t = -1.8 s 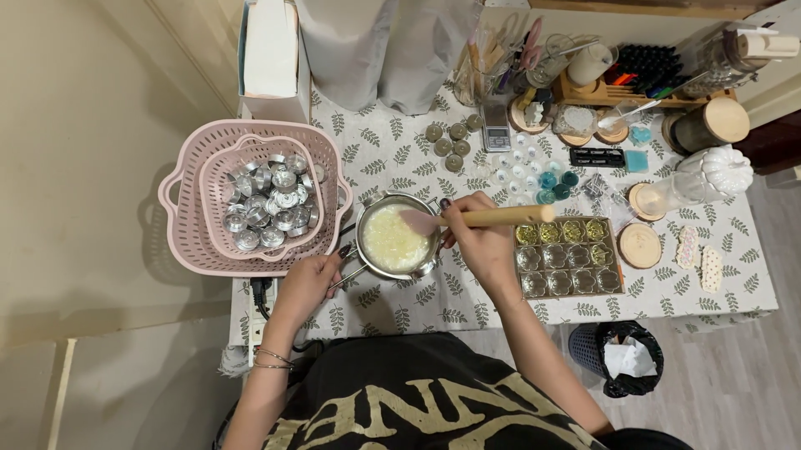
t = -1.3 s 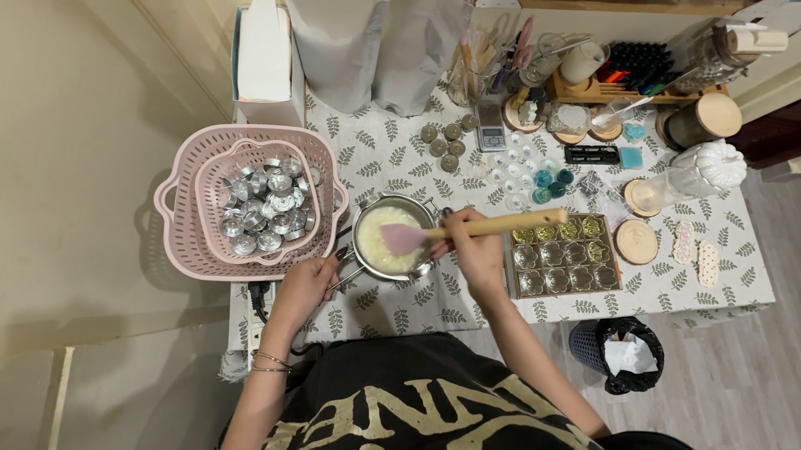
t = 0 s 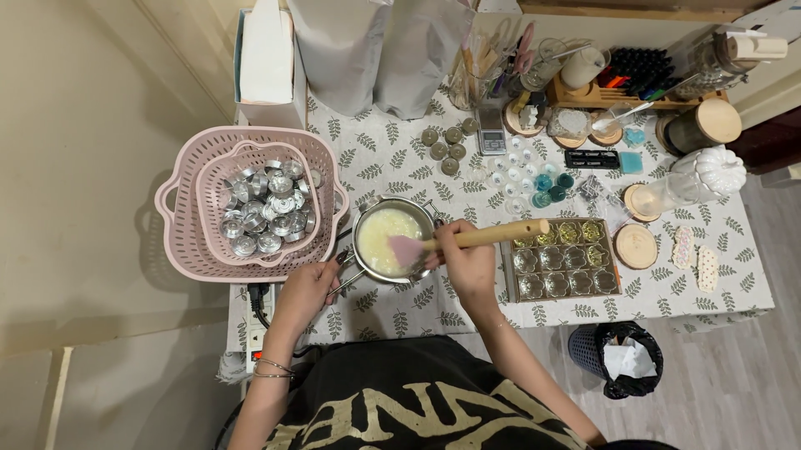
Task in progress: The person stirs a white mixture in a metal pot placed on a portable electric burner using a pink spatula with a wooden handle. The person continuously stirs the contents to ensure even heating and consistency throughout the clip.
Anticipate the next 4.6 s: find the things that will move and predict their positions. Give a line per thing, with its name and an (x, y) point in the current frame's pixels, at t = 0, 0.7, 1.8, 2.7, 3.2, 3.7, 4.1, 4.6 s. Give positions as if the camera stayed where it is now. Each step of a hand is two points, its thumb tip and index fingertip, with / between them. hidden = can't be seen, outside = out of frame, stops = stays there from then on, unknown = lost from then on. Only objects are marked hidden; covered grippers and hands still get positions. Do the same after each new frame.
pink spatula with wooden handle: (464, 239) (475, 242) (453, 250) (452, 267) (453, 264) (436, 258) (453, 255) (445, 252)
right hand: (442, 227)/(436, 235) (457, 227)/(449, 238) (426, 239)/(429, 249) (424, 268)/(419, 263) (431, 257)/(429, 256) (414, 252)/(411, 251) (430, 254)/(429, 256) (429, 243)/(431, 244)

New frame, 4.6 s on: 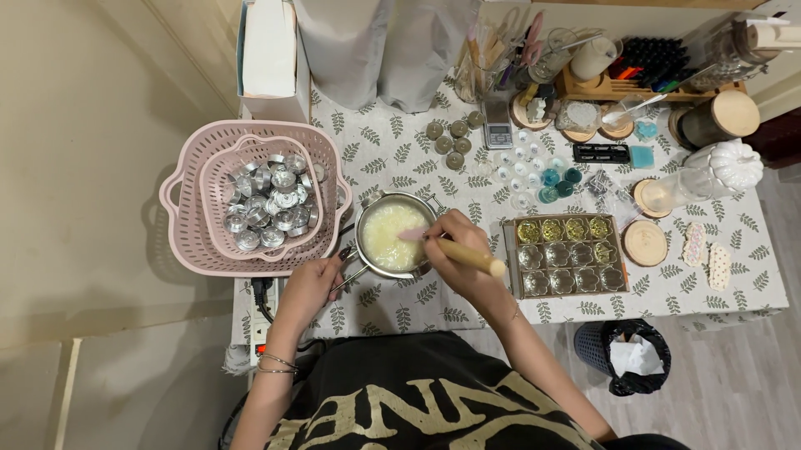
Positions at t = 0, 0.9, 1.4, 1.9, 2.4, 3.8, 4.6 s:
pink spatula with wooden handle: (448, 249) (457, 248) (451, 243) (450, 242) (462, 242) (486, 250) (484, 253)
left hand: (339, 257)/(339, 287) (339, 256)/(339, 287) (339, 256)/(339, 287) (340, 255)/(340, 287) (357, 283)/(341, 267) (350, 281)/(336, 283) (351, 282)/(337, 282)
right hand: (431, 239)/(434, 240) (438, 244)/(440, 252) (430, 235)/(432, 243) (425, 231)/(426, 236) (431, 239)/(438, 239) (455, 242)/(450, 242) (455, 246)/(452, 244)

